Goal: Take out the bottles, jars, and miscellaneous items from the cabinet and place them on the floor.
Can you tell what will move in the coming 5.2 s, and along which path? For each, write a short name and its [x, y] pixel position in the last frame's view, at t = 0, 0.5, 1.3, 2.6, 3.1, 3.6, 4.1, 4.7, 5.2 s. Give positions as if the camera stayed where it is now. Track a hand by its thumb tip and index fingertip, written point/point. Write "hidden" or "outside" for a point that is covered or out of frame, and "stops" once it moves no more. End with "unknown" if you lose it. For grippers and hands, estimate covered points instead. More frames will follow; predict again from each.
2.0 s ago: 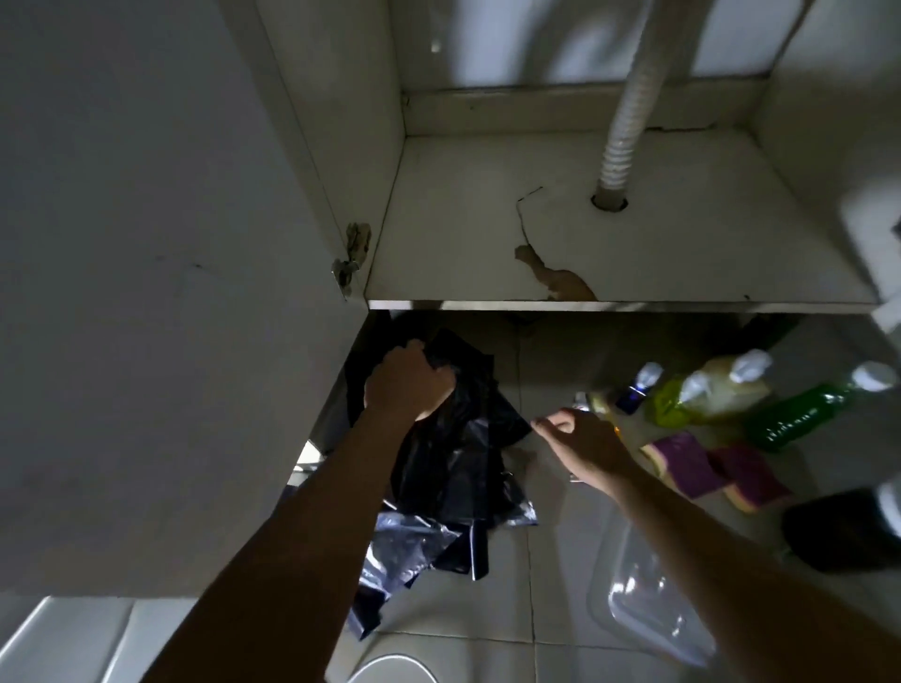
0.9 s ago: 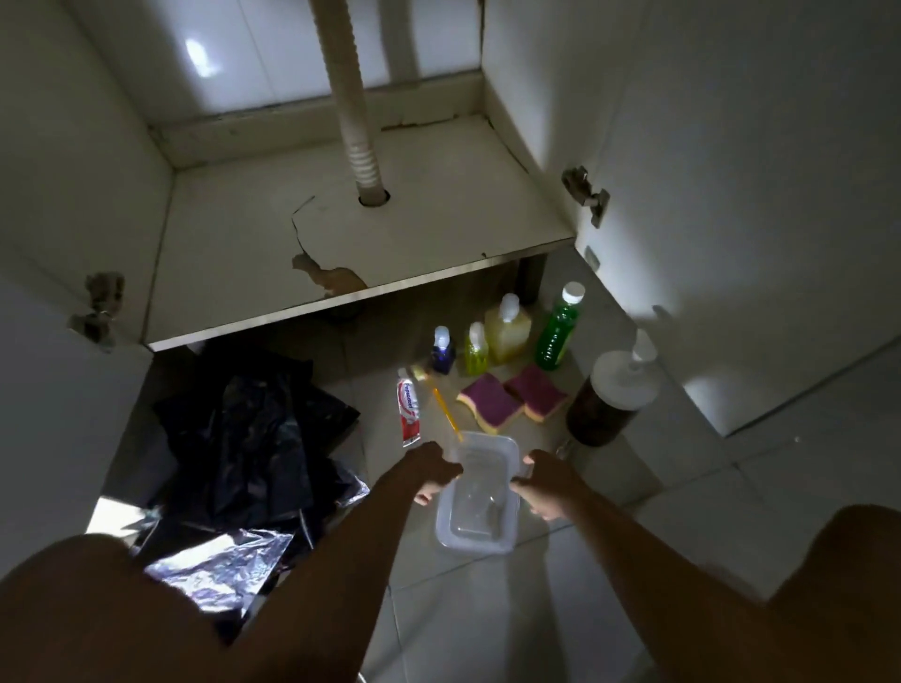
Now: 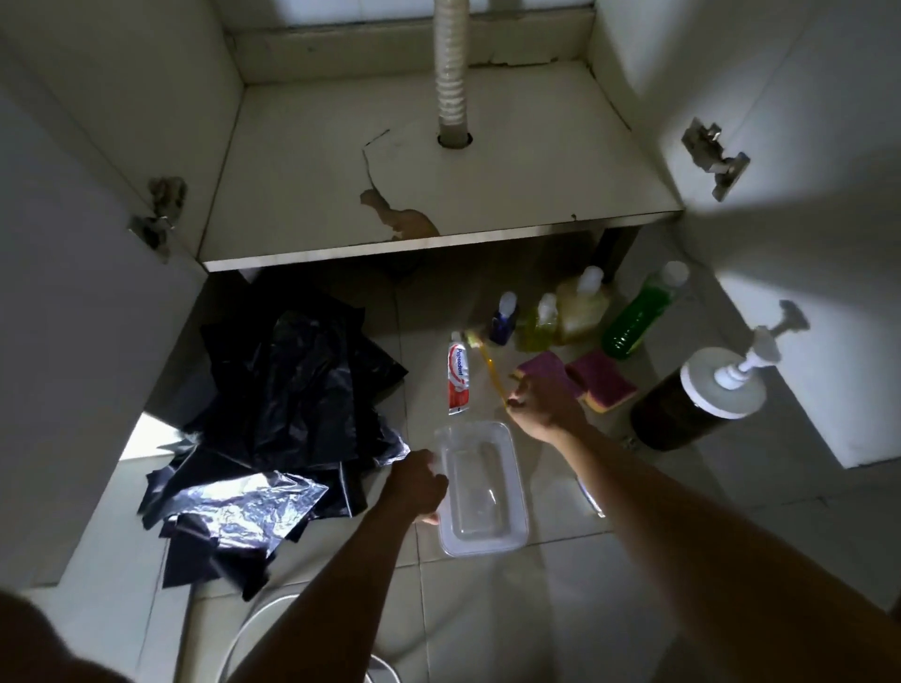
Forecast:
clear plastic container: [480, 487] [473, 490] [483, 475] [488, 475] [490, 471] [494, 479] [496, 484] [495, 479] [501, 448]
red and white toothpaste tube: [458, 373] [456, 382] [485, 470] [503, 479] stops
yellow toothbrush: [491, 366] [491, 366] [491, 366] [494, 415] [482, 503] outside stops
chrome spray head: [597, 493] [597, 493] [597, 493] [597, 493] [597, 493] [600, 494] [542, 445] [496, 470] outside
left hand: [439, 476]/[434, 457] [433, 476]/[429, 457] [447, 466]/[440, 448] [443, 468]/[438, 446] [449, 471]/[448, 454] [447, 473]/[448, 453] [452, 474]/[449, 453] [452, 470]/[454, 452] [449, 433]/[447, 412]
right hand: [505, 395]/[511, 396] [476, 394]/[491, 381] [511, 505]/[516, 484] [525, 442]/[526, 441] [496, 535]/[509, 546] [613, 482]/[593, 462] [521, 452]/[555, 456] [506, 438]/[526, 433] [543, 446]/[546, 461]

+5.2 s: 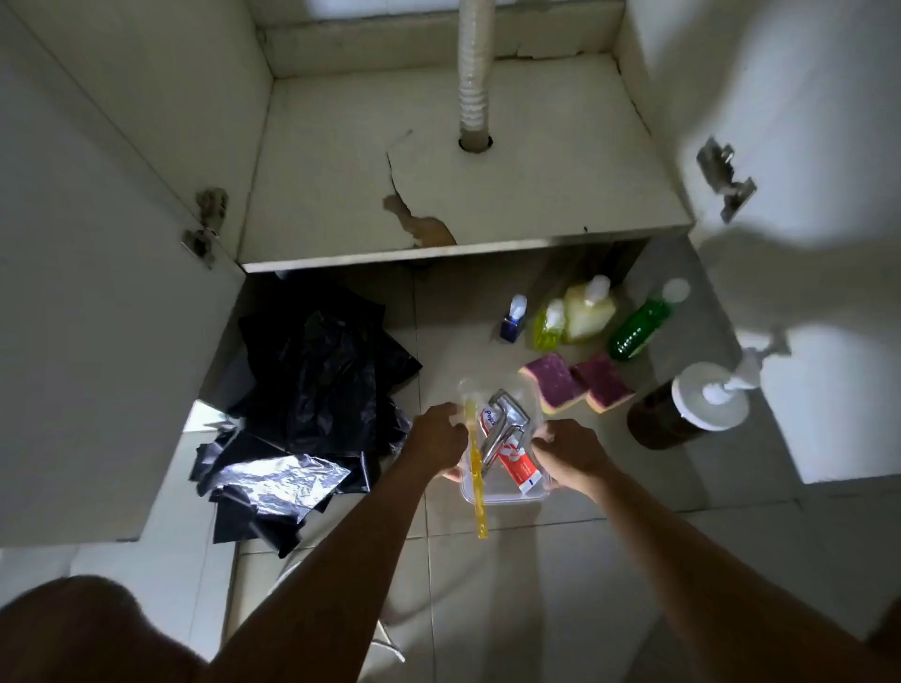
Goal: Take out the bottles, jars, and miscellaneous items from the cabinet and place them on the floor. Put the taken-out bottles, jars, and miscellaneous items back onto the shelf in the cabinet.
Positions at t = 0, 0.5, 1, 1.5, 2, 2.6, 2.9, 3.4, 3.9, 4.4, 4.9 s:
clear plastic container: [504, 442] outside hidden hidden outside outside outside outside outside hidden hidden

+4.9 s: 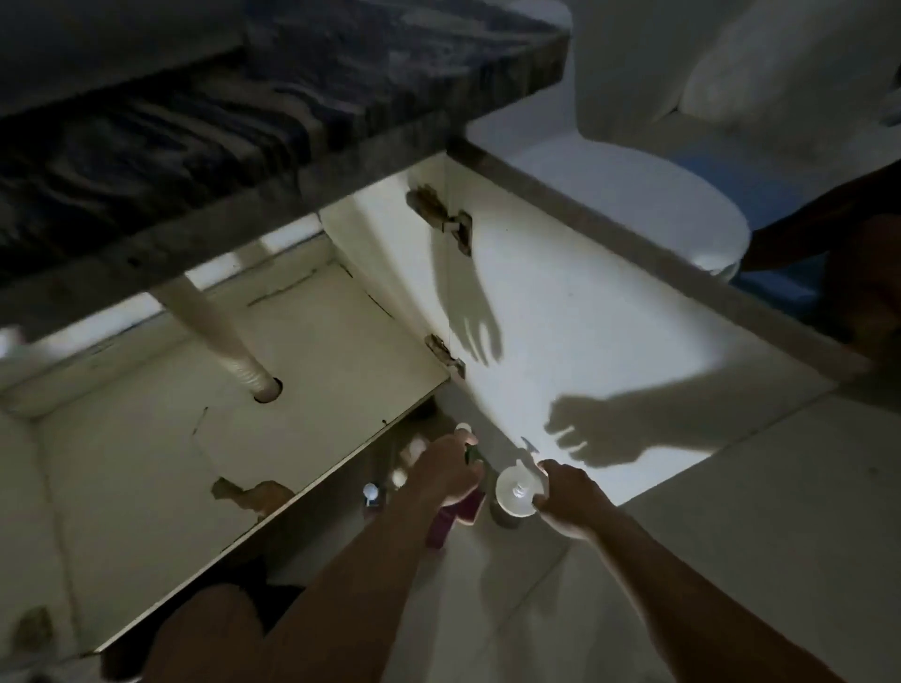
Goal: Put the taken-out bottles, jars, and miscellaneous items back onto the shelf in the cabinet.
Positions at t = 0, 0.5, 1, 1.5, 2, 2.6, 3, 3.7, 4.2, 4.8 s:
large dark pump bottle: [515, 494] [514, 496] [500, 496] [459, 440] [394, 386] [340, 303] [336, 277] [338, 277] [335, 270] [335, 270]
left hand: [477, 461]/[473, 440] [514, 527]/[508, 471] [504, 528]/[492, 474] [460, 456]/[442, 398] [394, 393]/[372, 346] [348, 315]/[325, 279] [343, 284]/[317, 261] [339, 307]/[328, 291] [413, 422]/[409, 415] [428, 463]/[418, 441]
right hand: [535, 495]/[539, 468] [509, 512]/[522, 465] [495, 516]/[510, 474] [455, 453]/[452, 392] [382, 376]/[377, 317] [330, 298]/[333, 268] [336, 276]/[336, 248] [374, 314]/[359, 292] [430, 414]/[427, 401] [461, 449]/[454, 426]

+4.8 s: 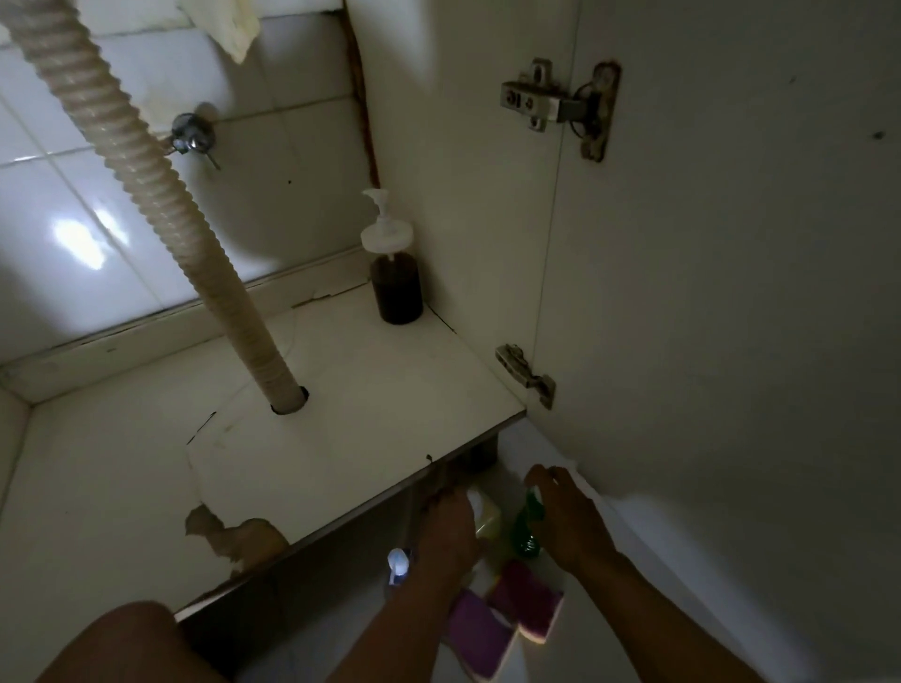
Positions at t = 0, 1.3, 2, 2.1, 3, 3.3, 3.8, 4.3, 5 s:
pale yellow pump bottle: [480, 514] [405, 317] [414, 307] stops
green dish soap bottle: [529, 524] [448, 307] [434, 315] stops
small blue pump bottle: [398, 570] [398, 570] [398, 570] [398, 570] [398, 570] [398, 570] [415, 549] [414, 368] [449, 353]
small yellow-green pump bottle: [445, 559] [445, 559] [445, 559] [445, 559] [445, 559] [444, 561] [457, 552] [472, 391] [477, 368]
left hand: [483, 531]/[471, 496] [410, 312]/[385, 277] [419, 317]/[404, 277] [420, 315]/[404, 279] [424, 565]/[404, 565] [420, 607]/[390, 572] [423, 563]/[409, 545] [426, 384]/[407, 370] [453, 376]/[438, 357]
right hand: [535, 516]/[527, 479] [424, 286]/[459, 254] [414, 294]/[434, 241] [413, 291]/[432, 241] [474, 542]/[477, 495] [461, 579]/[445, 521] [455, 552]/[458, 517] [459, 400]/[487, 363] [467, 382]/[495, 368]

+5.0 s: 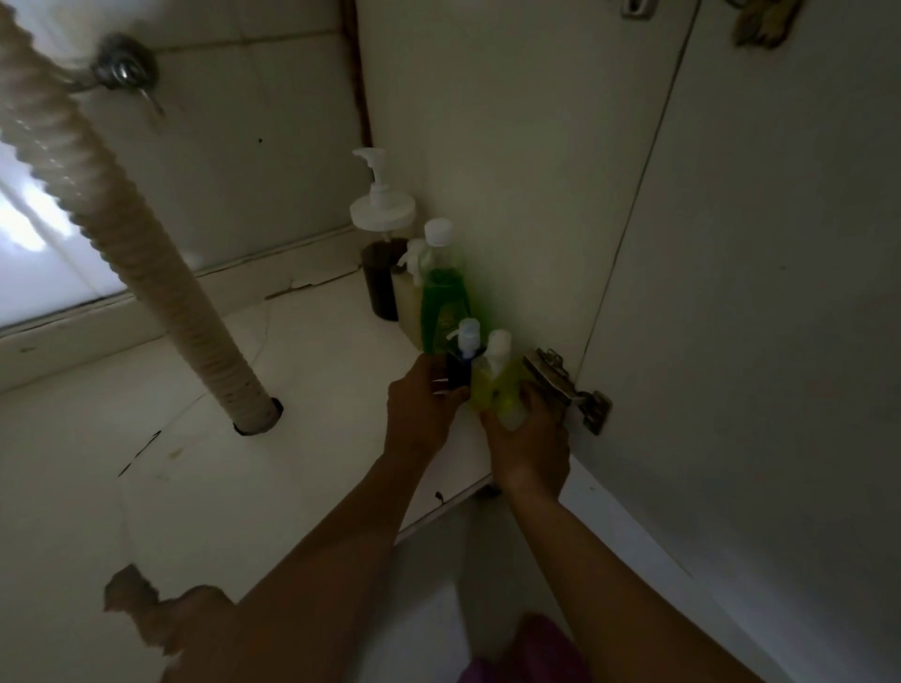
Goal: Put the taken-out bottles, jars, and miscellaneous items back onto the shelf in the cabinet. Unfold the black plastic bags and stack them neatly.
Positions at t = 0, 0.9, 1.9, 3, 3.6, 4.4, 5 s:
purple and yellow sponge: [486, 672] [486, 672] [438, 558] [382, 447] [390, 442] stops
maroon and yellow sponge: [542, 651] [542, 651] [539, 531] [376, 423] [379, 413] stops
left hand: [467, 387]/[448, 364] [435, 396]/[435, 369] [449, 614]/[424, 522] [390, 457]/[317, 392] [341, 490]/[328, 445] outside outside
right hand: [487, 397]/[519, 378] [493, 423]/[524, 386] [542, 578]/[540, 509] [396, 442]/[372, 403] [488, 486]/[441, 450] outside outside

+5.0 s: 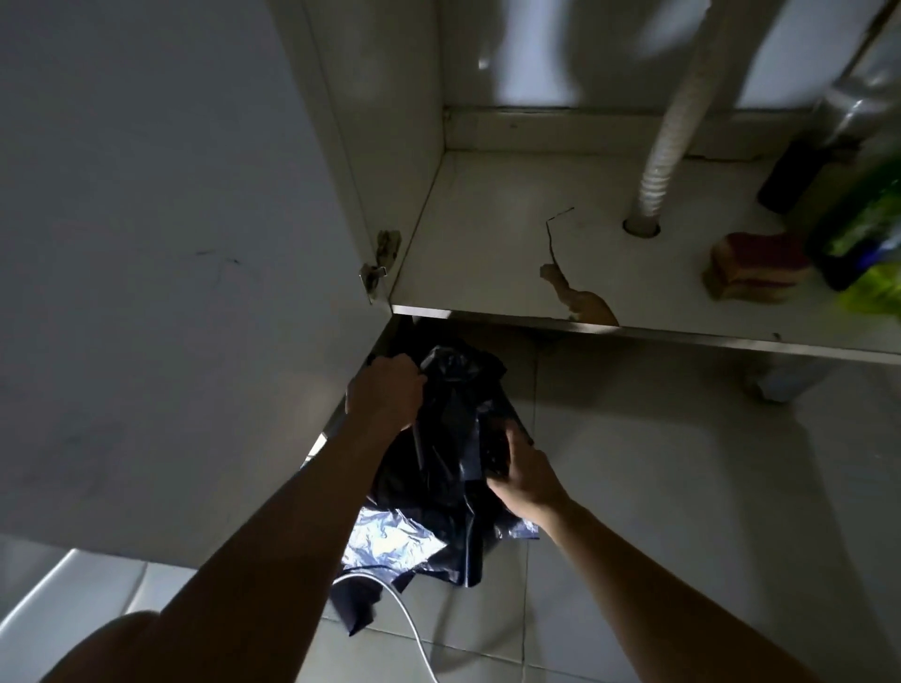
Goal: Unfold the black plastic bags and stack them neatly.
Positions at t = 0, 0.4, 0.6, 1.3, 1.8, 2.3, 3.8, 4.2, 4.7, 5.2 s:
black plastic bag: [450, 430] [415, 379] [417, 365] [434, 393] [428, 315] [518, 225] outside outside [759, 580] outside
pile of black plastic bags: [415, 521] [397, 512] [393, 512] [401, 521] [411, 497] [439, 470] stops
left hand: [422, 372]/[407, 375] [388, 279]/[380, 303] [400, 262]/[388, 289] [418, 305]/[409, 334] [395, 190]/[395, 215] [549, 52]/[544, 109] outside [881, 442]/[866, 427] [669, 673]/[629, 631] outside
right hand: [483, 472]/[489, 432] [468, 484]/[457, 446] [454, 478]/[446, 459] [441, 406]/[447, 394] [471, 457]/[475, 455] [601, 352]/[612, 338] outside outside outside outside

